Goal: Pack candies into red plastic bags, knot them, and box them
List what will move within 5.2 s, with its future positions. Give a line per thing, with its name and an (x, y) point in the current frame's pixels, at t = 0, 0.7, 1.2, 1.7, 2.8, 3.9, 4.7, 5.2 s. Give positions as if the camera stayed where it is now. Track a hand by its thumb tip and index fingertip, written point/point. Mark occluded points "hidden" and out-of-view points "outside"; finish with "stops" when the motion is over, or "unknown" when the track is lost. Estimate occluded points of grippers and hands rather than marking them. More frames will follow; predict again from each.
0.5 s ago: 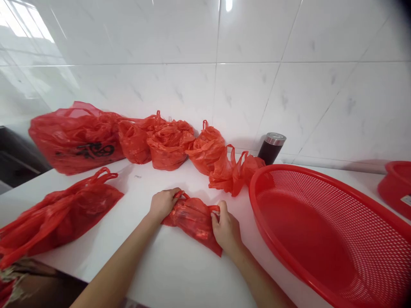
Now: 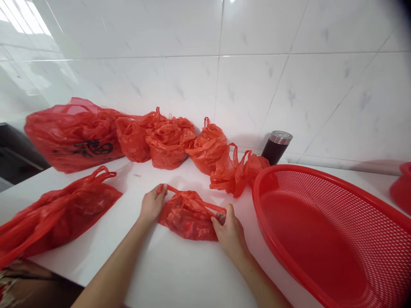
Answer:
small red plastic bag: (191, 217) (192, 226) (68, 158) (21, 216) hidden hidden hidden hidden
small red plastic bag: (256, 169) (256, 169) (256, 169) (256, 169) (257, 173) (216, 195) (225, 228) (227, 211)
left hand: (167, 186)/(166, 197) (189, 211)/(196, 206) (46, 138)/(57, 140) (24, 176)/(24, 177) (218, 198)/(220, 197) (193, 180)/(191, 182) (200, 187)/(192, 194) (193, 200)/(192, 189)
right hand: (215, 218)/(221, 216) (213, 217)/(222, 216) (213, 217)/(218, 211) (212, 219)/(216, 214) (253, 190)/(253, 183) (259, 194)/(261, 188) (292, 199)/(288, 194) (331, 222)/(322, 210)

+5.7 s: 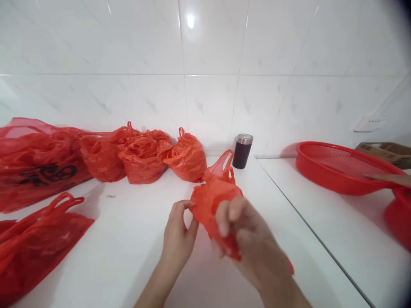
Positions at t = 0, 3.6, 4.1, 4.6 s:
small red plastic bag: (212, 205) hidden hidden (252, 278)
handful of red wrapped candies: hidden (282, 194) (277, 202) (291, 179)
right hand: (235, 235)/(234, 224) (284, 204)/(276, 179) (281, 214)/(270, 203) (282, 193)/(278, 191)

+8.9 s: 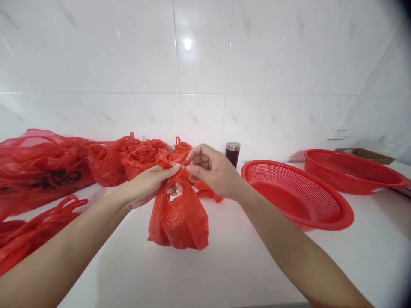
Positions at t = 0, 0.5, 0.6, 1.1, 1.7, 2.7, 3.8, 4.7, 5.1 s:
small red plastic bag: (180, 218) (190, 213) (189, 220) (186, 223) (193, 228) (190, 221) (158, 204) (62, 232) hidden
left hand: (183, 166)/(175, 186) (171, 188)/(179, 183) (176, 190)/(184, 184) (151, 218)/(157, 219) (180, 203)/(179, 208) (166, 194)/(164, 198) (158, 189)/(155, 194) (155, 206)/(155, 200) (212, 217)/(213, 213)
right hand: (185, 171)/(187, 166) (182, 182)/(176, 184) (184, 187)/(182, 194) (208, 201)/(216, 207) (214, 219)/(216, 216) (218, 220)/(225, 219) (211, 219)/(215, 208) (218, 221)/(216, 217) (338, 176)/(342, 172)

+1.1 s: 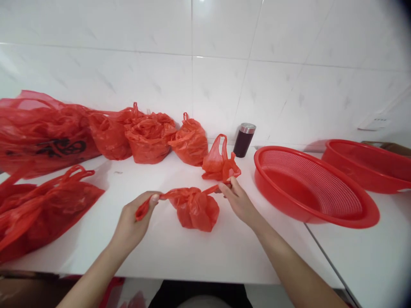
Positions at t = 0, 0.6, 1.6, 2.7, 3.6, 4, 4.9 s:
small red plastic bag: (195, 208) (200, 211) (197, 203) (165, 185) (65, 204) hidden hidden
red plastic colander basket: (369, 165) (369, 165) (369, 165) (369, 165) (369, 165) (369, 165) (384, 166)
left hand: (157, 198)/(163, 199) (186, 185)/(185, 189) (172, 174)/(170, 177) (165, 169)/(161, 174) (161, 186)/(161, 179) (219, 201)/(220, 197) (266, 179)/(252, 178)
right hand: (219, 187)/(226, 193) (221, 204)/(224, 201) (225, 205)/(232, 204) (218, 203)/(221, 192) (227, 207)/(224, 203) (374, 172)/(380, 169) (377, 174)/(385, 177)

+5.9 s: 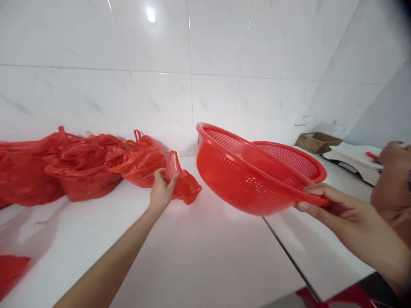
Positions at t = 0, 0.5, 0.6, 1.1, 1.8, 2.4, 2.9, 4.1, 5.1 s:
small red plastic bag: (182, 184) (177, 208) (178, 214) (157, 246) (148, 244) (164, 237) (176, 286) (188, 267) (184, 268)
red plastic colander basket: (257, 173) (241, 189) stops
handful of red wrapped candies: hidden (257, 188) (257, 188) (257, 188) (257, 188) (257, 188) (257, 188) (208, 192) (174, 260)
left hand: (177, 175)/(167, 171) (165, 190)/(165, 195) (162, 195)/(163, 201) (111, 227)/(117, 229) unknown
right hand: (298, 203)/(297, 194) (265, 221)/(262, 202) (251, 223)/(247, 202) (207, 254)/(208, 259) (172, 281)/(172, 239) (189, 248)/(191, 218) (236, 215)/(230, 203) (194, 215)/(197, 203) unknown

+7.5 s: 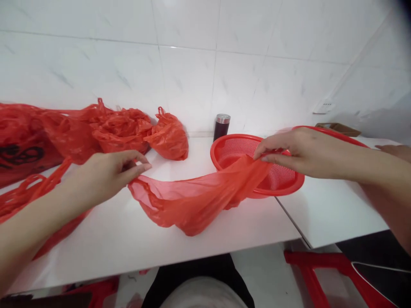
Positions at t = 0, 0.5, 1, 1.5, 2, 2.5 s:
small red plastic bag: (196, 201) (197, 204) (180, 203) (163, 175) (170, 189) (172, 200)
left hand: (148, 167)/(146, 165) (141, 201)/(139, 200) unknown
right hand: (264, 160)/(255, 164) (268, 164)/(269, 171) (250, 148)/(247, 149) (238, 114)/(226, 124) (246, 83)/(227, 101) (163, 144)/(159, 137)

